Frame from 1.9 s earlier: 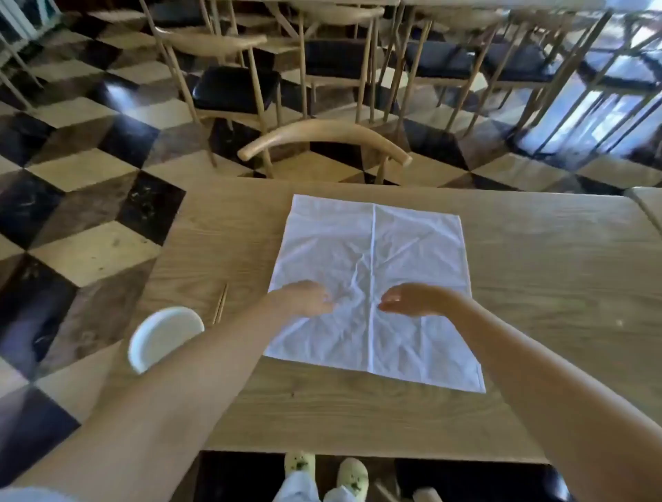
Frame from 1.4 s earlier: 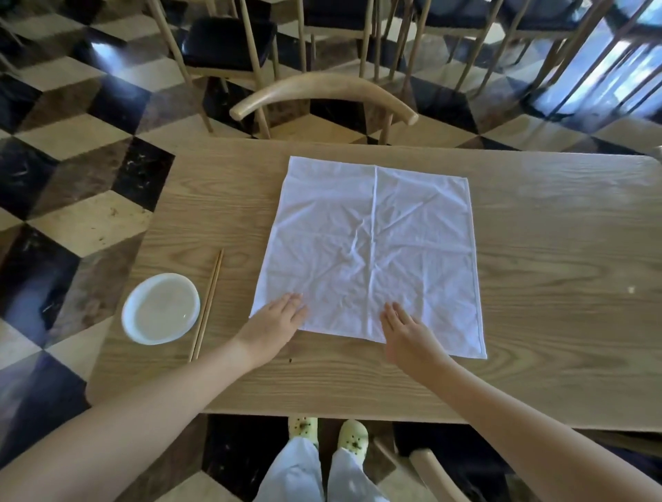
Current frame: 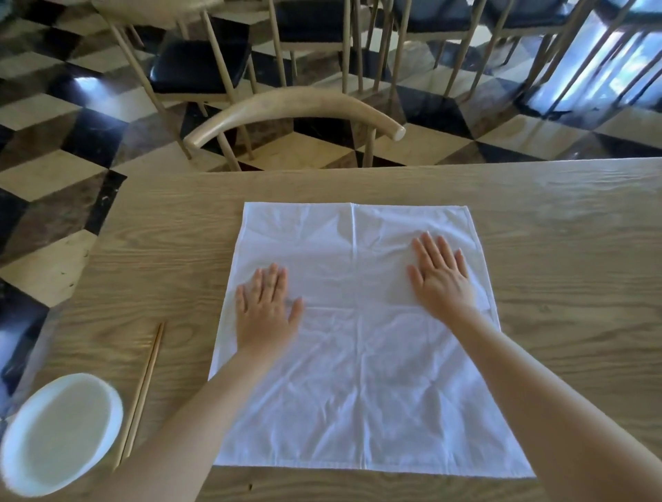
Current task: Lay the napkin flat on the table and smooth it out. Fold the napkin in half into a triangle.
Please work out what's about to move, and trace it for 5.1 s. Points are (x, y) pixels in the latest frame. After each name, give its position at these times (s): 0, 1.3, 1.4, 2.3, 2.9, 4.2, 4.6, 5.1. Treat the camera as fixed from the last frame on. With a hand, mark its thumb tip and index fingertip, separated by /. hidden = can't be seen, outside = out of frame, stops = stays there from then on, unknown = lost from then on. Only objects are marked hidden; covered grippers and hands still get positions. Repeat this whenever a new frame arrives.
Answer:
white cloth napkin: (358, 316) (358, 316) (358, 316) (358, 316) (350, 316) (323, 284) (315, 269) (313, 269)
left hand: (299, 296)/(281, 266) (351, 269)/(340, 243) (371, 312)/(363, 282) (452, 498)/(462, 444) (437, 397)/(430, 419) (232, 319)/(228, 301) (205, 414)/(199, 391) (207, 442)/(202, 437)
right hand: (413, 263)/(420, 236) (442, 232)/(462, 210) (452, 241)/(473, 221) (508, 480)/(492, 424) (453, 360)/(448, 352) (255, 204)/(263, 195) (238, 332)/(229, 309) (233, 325)/(222, 293)

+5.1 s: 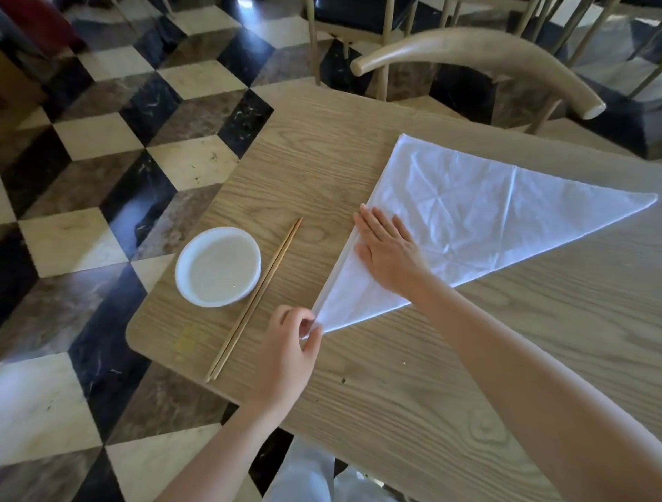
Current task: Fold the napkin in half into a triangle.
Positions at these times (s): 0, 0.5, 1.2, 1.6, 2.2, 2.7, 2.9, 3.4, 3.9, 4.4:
white cloth napkin: (447, 223) (452, 222) (453, 219) (453, 218) (453, 213) (471, 203) (463, 207) (464, 210) (464, 206) (471, 206)
left hand: (317, 328)/(316, 322) (314, 334)/(308, 333) (304, 323)/(297, 331) (316, 322)/(307, 314) (314, 315)/(310, 328) (390, 142)/(389, 145) (400, 137)/(404, 140) (394, 157)/(406, 149) (427, 180)/(421, 153) (428, 183)/(421, 153)
right hand: (361, 242)/(359, 210) (377, 217)/(366, 219) (374, 214)/(367, 217) (378, 215)/(382, 187) (377, 202)/(382, 180) (442, 254)/(457, 264) (458, 248)/(460, 253) (470, 245)/(472, 249) (453, 239)/(460, 219) (438, 232)/(453, 207)

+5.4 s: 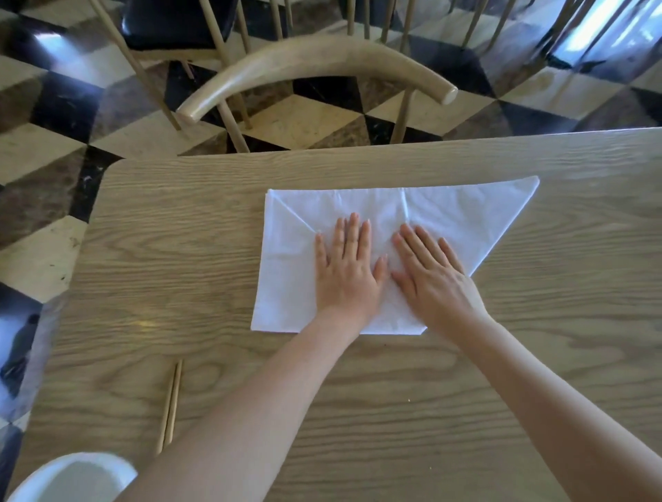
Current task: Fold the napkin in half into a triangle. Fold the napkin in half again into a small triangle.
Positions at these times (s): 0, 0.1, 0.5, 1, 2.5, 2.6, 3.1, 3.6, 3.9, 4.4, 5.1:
white cloth napkin: (381, 243) (390, 244) (383, 243) (366, 251) (341, 260) (340, 261) (343, 261) (345, 258) (345, 259) (336, 260) (344, 261)
left hand: (384, 254)/(363, 217) (382, 255)/(361, 217) (383, 252)/(363, 215) (465, 281)/(443, 256) (288, 192)/(276, 174) (286, 194)/(276, 178) (280, 190)/(274, 169) (335, 228)/(326, 192) (324, 222)/(309, 191) (369, 260)/(352, 225) (323, 230)/(305, 195)
right hand: (396, 269)/(399, 232) (417, 253)/(423, 213) (484, 213)/(479, 180) (525, 189)/(523, 184) (409, 302)/(414, 309) (410, 305)/(413, 310) (413, 299)/(412, 306) (380, 315)/(382, 274) (414, 297)/(398, 277) (376, 229)/(370, 192) (422, 344)/(408, 304)

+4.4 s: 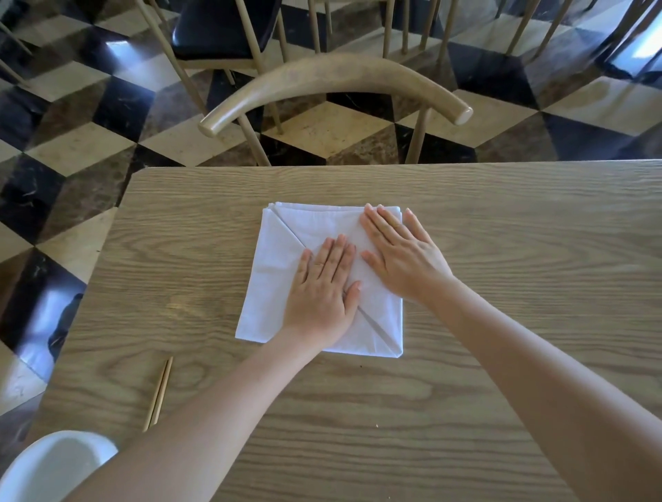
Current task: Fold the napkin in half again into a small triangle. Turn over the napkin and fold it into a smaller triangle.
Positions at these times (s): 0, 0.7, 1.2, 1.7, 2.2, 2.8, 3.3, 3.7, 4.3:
white cloth napkin: (326, 277) (333, 279) (326, 276) (327, 277) (326, 276) (326, 295) (313, 346) (322, 307) (331, 273)
left hand: (357, 280)/(346, 243) (317, 246)/(304, 211) (376, 315)/(378, 280) (374, 363)/(370, 331) (370, 343)/(375, 332) (341, 356)/(344, 343) (242, 291)/(239, 288) (282, 233)/(287, 239) (272, 252)/(276, 232)
right hand: (366, 250)/(367, 213) (398, 371)/(392, 328) (401, 386)/(396, 341) (406, 339)/(409, 342) (404, 345)/(390, 315) (387, 328)/(378, 323) (358, 232)/(349, 229) (341, 208)/(356, 219) (357, 220)/(362, 205)

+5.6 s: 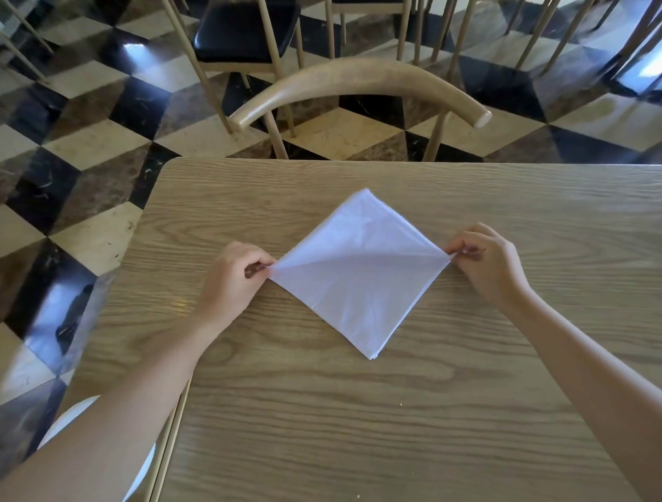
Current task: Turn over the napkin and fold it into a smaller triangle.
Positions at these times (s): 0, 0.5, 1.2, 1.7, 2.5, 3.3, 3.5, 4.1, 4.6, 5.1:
white cloth napkin: (364, 269) (362, 292) (363, 288) (355, 285) (358, 285) (361, 282) (365, 286) (361, 288) stops
left hand: (267, 272)/(272, 268) (260, 276)/(274, 268) (351, 336)/(361, 307) (391, 373)/(370, 319) (392, 352)/(382, 321) (305, 244)/(292, 213) (340, 249)/(341, 235) (358, 273)/(367, 259) (370, 271)/(389, 253) (381, 258)/(418, 236)
right hand: (456, 259)/(441, 253) (465, 260)/(440, 256) (457, 252)/(437, 251) (386, 286)/(376, 254) (401, 241)/(406, 210) (345, 373)/(358, 322) (342, 364)/(350, 315) (368, 302)/(390, 265) (362, 282)/(391, 250) (376, 271)/(386, 255)

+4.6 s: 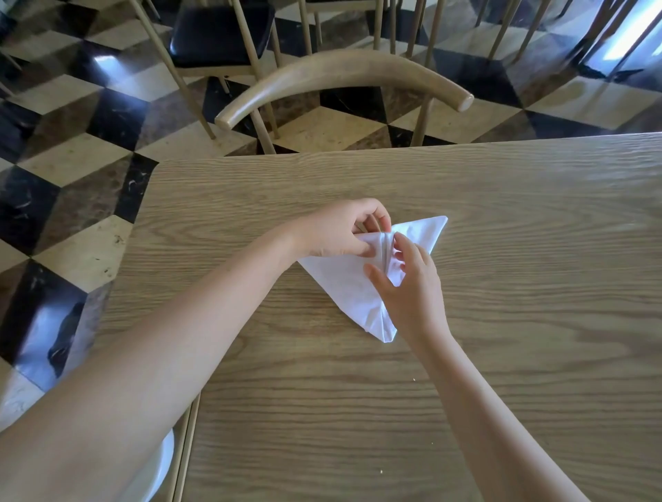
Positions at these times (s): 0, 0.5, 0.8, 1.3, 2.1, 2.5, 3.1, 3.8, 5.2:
white cloth napkin: (364, 277) (368, 272) (383, 267) (365, 295) (362, 289) (365, 287) (372, 274) (378, 268) (377, 289)
left hand: (374, 252)/(391, 233) (384, 237)/(418, 212) (395, 234)/(404, 207) (356, 270)/(351, 287) (340, 271)/(345, 283) (342, 272)/(345, 285) (342, 257)/(355, 261) (344, 260)/(354, 260) (341, 325)/(339, 312)
right hand: (366, 264)/(391, 232) (380, 251)/(388, 234) (400, 232)/(395, 238) (413, 327)/(403, 285) (435, 293)/(425, 286) (427, 298)/(430, 288) (424, 304)/(420, 283) (447, 272)/(445, 266) (447, 285)/(443, 288)

